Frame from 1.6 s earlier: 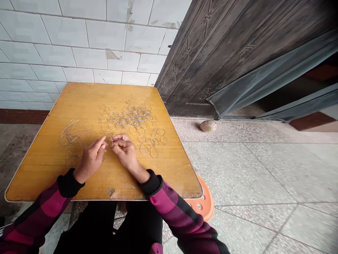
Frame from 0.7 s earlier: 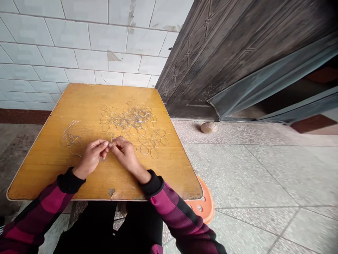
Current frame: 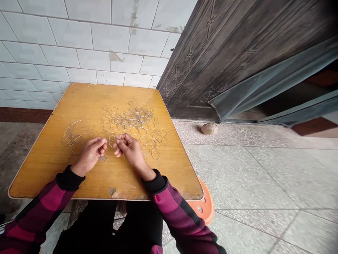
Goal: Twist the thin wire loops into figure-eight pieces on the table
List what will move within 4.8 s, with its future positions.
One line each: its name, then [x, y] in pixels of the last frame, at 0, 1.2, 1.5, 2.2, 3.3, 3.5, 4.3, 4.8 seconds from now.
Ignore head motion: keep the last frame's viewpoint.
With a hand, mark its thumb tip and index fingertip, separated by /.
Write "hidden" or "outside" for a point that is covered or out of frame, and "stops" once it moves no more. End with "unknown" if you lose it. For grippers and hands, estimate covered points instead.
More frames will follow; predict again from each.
thin wire loop: [111, 142] [111, 144] [112, 144] [111, 144] [109, 143] [109, 144] [114, 158] [112, 147]
left hand: [107, 140]/[106, 143] [109, 141]/[107, 143] [109, 141]/[108, 143] [109, 141]/[108, 143] [107, 141]/[106, 144] [107, 140]/[106, 144] [116, 154]/[112, 161] [111, 146]/[110, 150]
right hand: [116, 140]/[116, 139] [116, 143]/[110, 141] [116, 143]/[111, 140] [116, 144]/[110, 140] [111, 143]/[113, 148] [111, 144]/[113, 148] [113, 145]/[113, 148] [114, 143]/[115, 140]

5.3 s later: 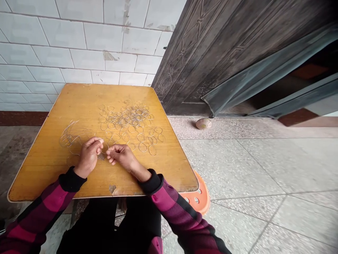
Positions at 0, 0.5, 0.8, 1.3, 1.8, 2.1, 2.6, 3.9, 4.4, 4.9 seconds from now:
thin wire loop: [104, 147] [110, 152] [113, 149] [160, 166] [145, 165] stops
thin wire loop: hidden hidden hidden hidden hidden hidden [81, 153] [81, 160] [84, 159] [118, 165]
left hand: [103, 141]/[102, 143] [109, 144]/[109, 149] [107, 142]/[110, 146] [109, 145]/[111, 145] [111, 146]/[111, 146] [100, 140]/[101, 139] [71, 166]/[72, 165] [78, 159]/[77, 159] [71, 158]/[69, 157] [65, 150]/[62, 149]
right hand: [105, 151]/[107, 154] [112, 156]/[113, 160] [116, 157]/[117, 161] [163, 173]/[164, 178] [152, 176]/[154, 183] [158, 180]/[157, 185] [126, 211]/[122, 214] [80, 170]/[78, 164] [93, 168]/[89, 168] [125, 169]/[121, 164]

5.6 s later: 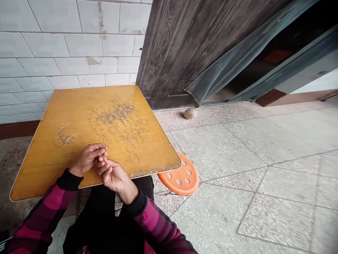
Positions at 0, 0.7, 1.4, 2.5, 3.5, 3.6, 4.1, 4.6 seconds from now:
thin wire loop: [105, 158] [101, 149] [102, 148] [103, 148] [105, 157] [106, 158] [102, 162] [106, 144]
left hand: [106, 150]/[106, 152] [100, 144]/[101, 147] [98, 144]/[98, 147] [100, 147]/[100, 153] [100, 148]/[101, 150] [99, 148]/[101, 149] [98, 147]/[99, 149] [103, 143]/[104, 146]
right hand: [100, 157]/[100, 158] [103, 151]/[104, 151] [105, 149]/[105, 148] [105, 149]/[104, 145] [103, 153]/[98, 147] [102, 154]/[98, 148] [100, 164]/[94, 161] [112, 146]/[107, 145]

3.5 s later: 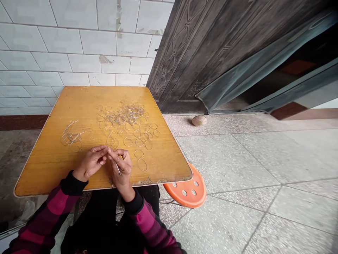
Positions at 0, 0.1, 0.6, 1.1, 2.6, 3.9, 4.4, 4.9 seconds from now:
thin wire loop: [114, 161] [114, 162] [110, 166] [115, 147] [116, 139] [118, 141] [119, 135] [119, 135]
left hand: [108, 150]/[109, 152] [107, 150]/[108, 151] [106, 149]/[107, 151] [112, 146]/[112, 149] [114, 141]/[118, 145] [115, 144]/[115, 148] [113, 135]/[115, 138] [119, 138]/[117, 138]
right hand: [111, 156]/[107, 150] [110, 158]/[107, 151] [108, 168]/[102, 165] [122, 150]/[117, 149] [123, 143]/[117, 143] [121, 137]/[119, 137] [121, 138]/[118, 140] [123, 135]/[121, 138]

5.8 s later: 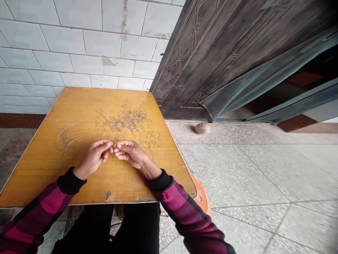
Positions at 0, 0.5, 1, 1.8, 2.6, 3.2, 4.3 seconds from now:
thin wire loop: [114, 144] [113, 147] [114, 150] [116, 150] [114, 152] [119, 161] [115, 153]
left hand: [113, 143]/[112, 147] [112, 146]/[111, 151] [116, 152]/[113, 157] [119, 156]/[119, 157] [116, 152]/[113, 158] [119, 163]/[115, 167] [118, 154]/[115, 159]
right hand: [117, 145]/[115, 146] [115, 147]/[114, 149] [119, 144]/[119, 145] [121, 143]/[121, 148] [118, 148]/[119, 146] [118, 155]/[117, 155] [120, 147]/[119, 147]

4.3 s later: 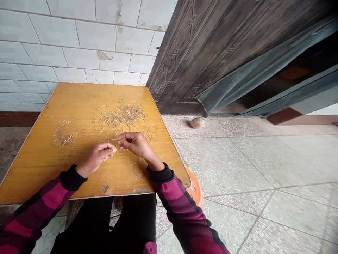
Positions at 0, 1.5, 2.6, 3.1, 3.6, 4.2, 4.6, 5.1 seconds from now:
thin wire loop: [112, 148] [119, 165] stops
left hand: [115, 149]/[113, 154] [72, 141]/[72, 138] [60, 145]/[62, 147] unknown
right hand: [117, 142]/[116, 142] [152, 169]/[149, 167] [149, 169]/[146, 168] stops

